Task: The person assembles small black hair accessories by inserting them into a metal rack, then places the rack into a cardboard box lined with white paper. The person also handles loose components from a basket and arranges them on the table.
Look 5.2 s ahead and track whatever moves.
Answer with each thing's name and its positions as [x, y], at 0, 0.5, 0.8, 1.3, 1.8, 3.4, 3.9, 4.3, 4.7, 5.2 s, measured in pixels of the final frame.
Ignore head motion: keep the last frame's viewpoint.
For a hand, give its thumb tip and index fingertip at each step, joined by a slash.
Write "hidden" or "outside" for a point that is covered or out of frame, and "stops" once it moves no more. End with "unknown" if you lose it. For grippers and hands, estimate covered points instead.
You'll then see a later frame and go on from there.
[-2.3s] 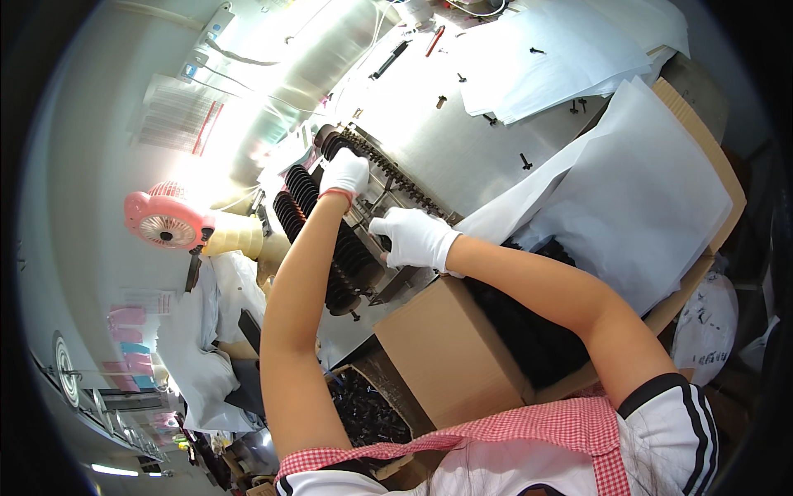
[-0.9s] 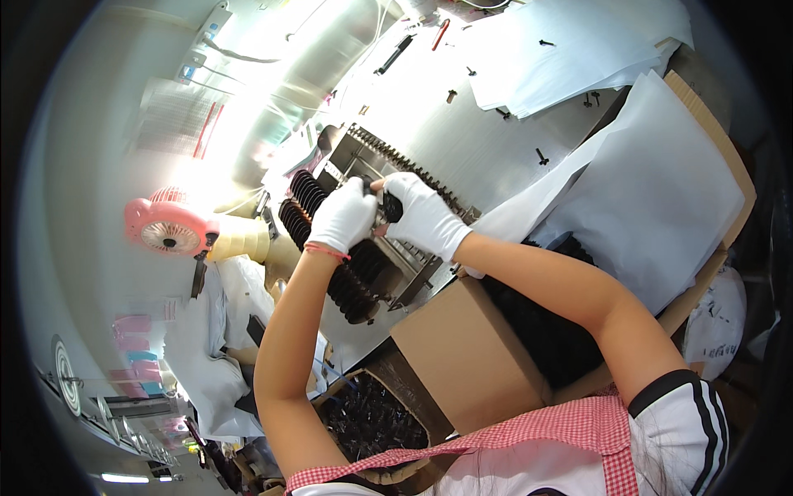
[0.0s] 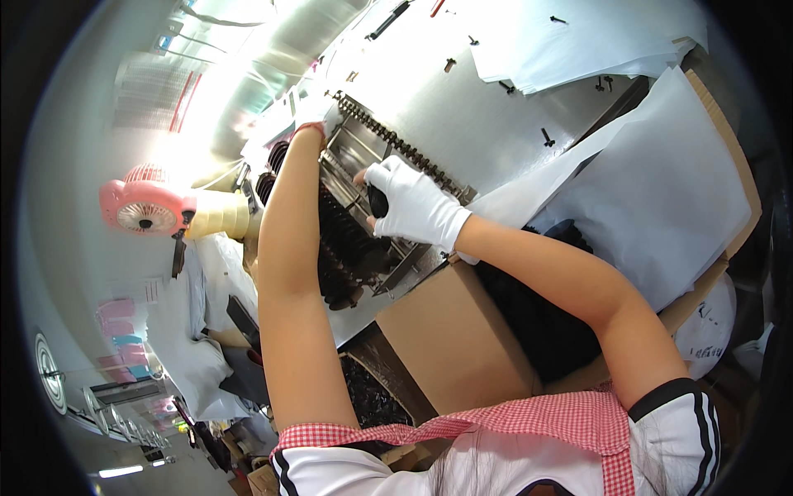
stack of dark lenses: [377, 201] [424, 245] [517, 333] [569, 223] hidden hidden hidden hidden hidden hidden
small stack of dark lenses: hidden hidden hidden hidden [371, 250] [366, 228] [555, 212] [540, 217] [547, 225] hidden
left hand: [329, 106]/[314, 92] [416, 211]/[421, 211] [544, 323]/[533, 285] [556, 293]/[546, 260] [376, 316]/[365, 308] [376, 252]/[365, 241] [336, 296]/[307, 277] [343, 288]/[320, 273] [336, 280]/[301, 269] [344, 283]/[306, 264]
right hand: [372, 219]/[362, 180] [407, 259]/[408, 206] [505, 348]/[497, 305] [577, 244]/[569, 217] [540, 228]/[533, 212] [386, 213]/[382, 192] [561, 202]/[564, 196] [546, 218]/[545, 198] [552, 232]/[547, 204] [540, 225]/[539, 214]

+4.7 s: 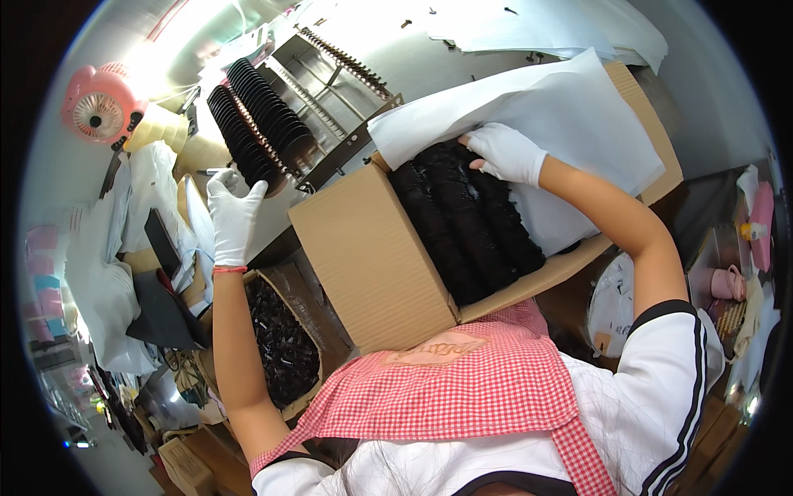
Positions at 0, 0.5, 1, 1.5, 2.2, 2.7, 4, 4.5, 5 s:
stack of dark lenses: hidden [268, 177] [267, 165] [285, 188] [280, 219] [345, 107] [291, 178] [420, 233] [476, 131]
left hand: [260, 183]/[229, 170] [267, 184]/[235, 165] [286, 174]/[255, 160] [289, 177]/[287, 190] [281, 207]/[277, 202] [257, 147]/[224, 126] [280, 159]/[283, 143] [440, 229]/[432, 204] [474, 187]/[457, 172]
right hand: [469, 166]/[467, 144] [459, 156]/[459, 147] [332, 188]/[324, 173] [337, 195]/[326, 176] [287, 247]/[255, 170] [338, 124]/[328, 100] [297, 198]/[264, 141] [421, 258]/[387, 198] [482, 141]/[478, 128]

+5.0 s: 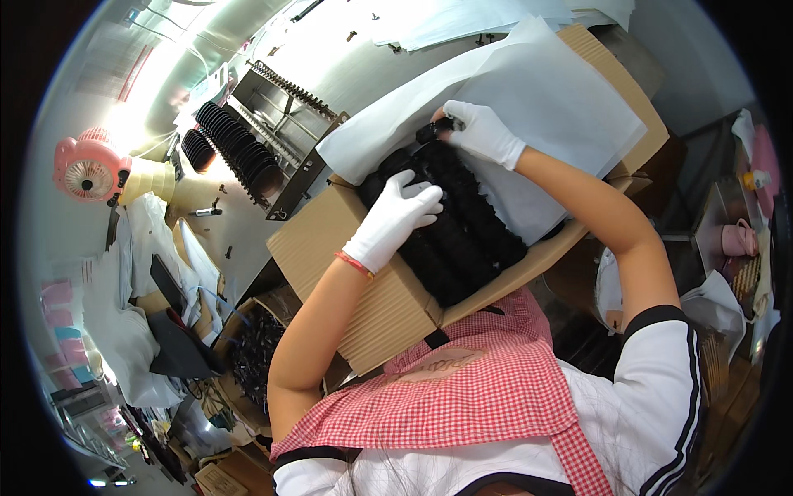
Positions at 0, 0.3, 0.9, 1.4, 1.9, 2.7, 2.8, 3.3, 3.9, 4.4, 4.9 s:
stack of dark lenses: [434, 129] [425, 143] hidden hidden hidden hidden hidden hidden hidden hidden hidden
white paper sheet: [558, 118] [558, 118] [535, 132] [494, 139] [405, 220] [402, 225] [413, 224] stops
white paper sheet: [465, 17] [465, 17] [465, 17] [465, 17] [465, 17] [465, 17] [465, 17] [465, 17] outside outside [485, 126]
left hand: [433, 189]/[421, 175] [427, 184]/[425, 157] [437, 177]/[423, 139] [374, 172]/[357, 126] [405, 229]/[412, 187] [466, 194]/[431, 149] [468, 195]/[426, 157] [471, 197]/[427, 161] [466, 239]/[416, 209] [434, 182]/[402, 144] [402, 185]/[360, 158]
right hand: [442, 138]/[436, 126] [435, 144]/[427, 136] [557, 65]/[572, 43] [649, 110]/[557, 90] [433, 257]/[406, 226] [456, 35]/[462, 20] [455, 39]/[463, 24] [452, 31]/[456, 27] [455, 38]/[453, 35] outside [522, 233]/[499, 226]

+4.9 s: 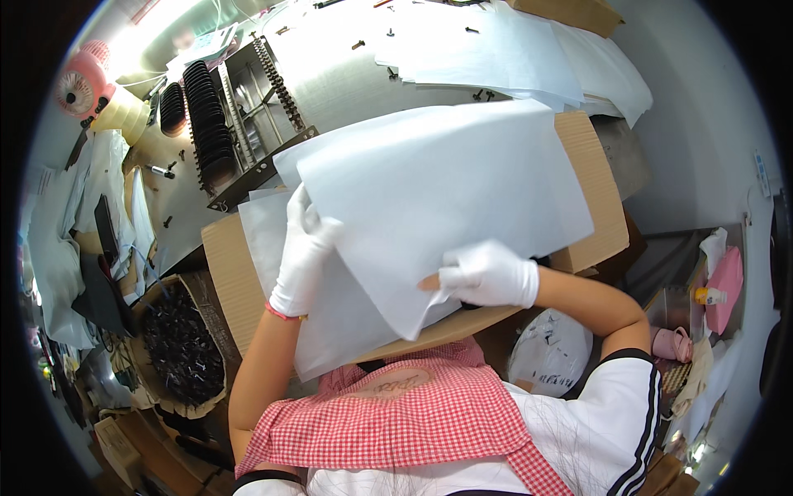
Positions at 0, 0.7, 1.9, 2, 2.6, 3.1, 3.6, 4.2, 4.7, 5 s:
white paper sheet: [335, 310] [335, 310] [284, 245] [285, 240] [278, 269] stops
white paper sheet: [440, 198] [420, 242] [418, 243] [416, 239] [400, 251] stops
stack of dark lenses: hidden hidden hidden hidden [153, 128] [187, 105] [188, 110] [191, 149] [252, 150] [252, 151]
left hand: [343, 222]/[314, 178] [398, 254]/[383, 202] [354, 316]/[347, 296] [353, 321]/[348, 301] [199, 188]/[190, 173] [197, 118]/[179, 106] [200, 118]/[199, 116] [188, 165]/[195, 156] [195, 97]/[185, 71] [194, 96]/[190, 96]
right hand: [445, 301]/[424, 289] [436, 215]/[436, 172] [387, 265]/[368, 225] [355, 268]/[331, 235] [292, 199]/[278, 190] [256, 122]/[266, 112] [254, 123]/[267, 116] [201, 162]/[190, 138] [266, 165]/[257, 142] [266, 167]/[256, 145]

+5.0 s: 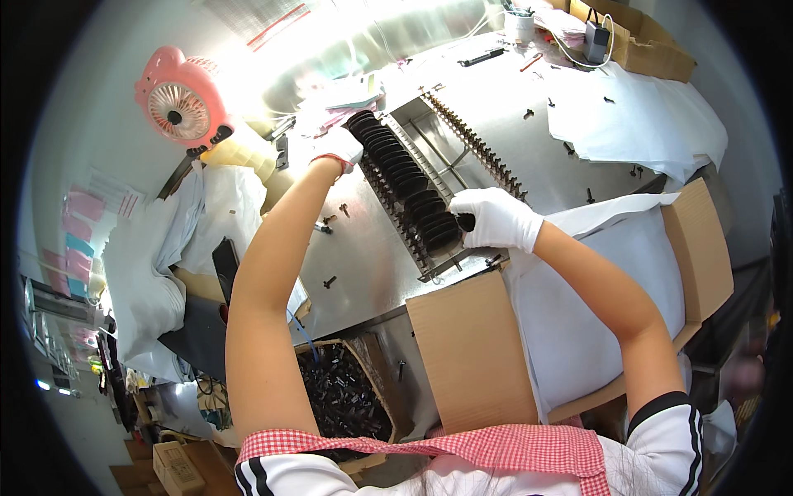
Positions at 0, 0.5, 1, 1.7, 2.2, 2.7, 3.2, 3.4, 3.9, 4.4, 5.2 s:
stack of dark lenses: [465, 221] [450, 250] [549, 381] [563, 392] [559, 402] stops
stack of dark lenses: hidden hidden hidden hidden hidden hidden [437, 233] [437, 233] [416, 219] [406, 250] [449, 262]
left hand: [346, 145]/[337, 144] [420, 221]/[422, 211] [568, 377]/[564, 358] [546, 400]/[547, 388] [539, 413]/[535, 399] [534, 412]/[530, 405] [489, 323]/[481, 303] [424, 267]/[385, 254] [429, 259]/[415, 235] [432, 257]/[419, 237] [468, 247]/[455, 239]
right hand: [466, 236]/[451, 211] [448, 273]/[449, 224] [542, 392]/[541, 347] [559, 396]/[556, 377] [567, 399]/[562, 389] [566, 408]/[557, 394] [558, 306]/[538, 287] [477, 244]/[468, 198] [426, 242]/[399, 204] [423, 226]/[392, 213] [424, 192]/[419, 148]

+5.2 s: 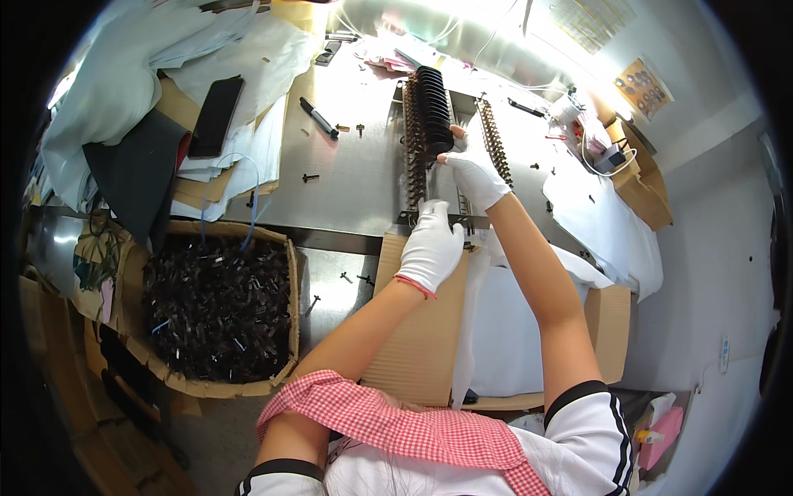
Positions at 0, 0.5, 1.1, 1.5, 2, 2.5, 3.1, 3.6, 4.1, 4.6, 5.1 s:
stack of dark lenses: [442, 219] [438, 213] [445, 217] [440, 206] [438, 207] [434, 204] [433, 195] [439, 205] [434, 206] [426, 205] [434, 208]
left hand: [456, 220]/[447, 209] [448, 226]/[448, 214] [431, 175]/[442, 174] [456, 203]/[451, 203] [444, 215]/[447, 207] [441, 213]/[442, 204] [414, 163]/[423, 163] [453, 206]/[444, 205] [446, 215]/[446, 209] [424, 172]/[413, 163] [452, 211]/[441, 208]
right hand: [443, 160]/[454, 130] [424, 156]/[422, 125] [456, 175]/[443, 156] [441, 133]/[446, 104] [406, 125]/[401, 98] [408, 125]/[399, 97] [447, 169]/[429, 148] [403, 97]/[403, 77] [383, 100]/[376, 73] [420, 128]/[402, 105] [397, 75]/[396, 67]

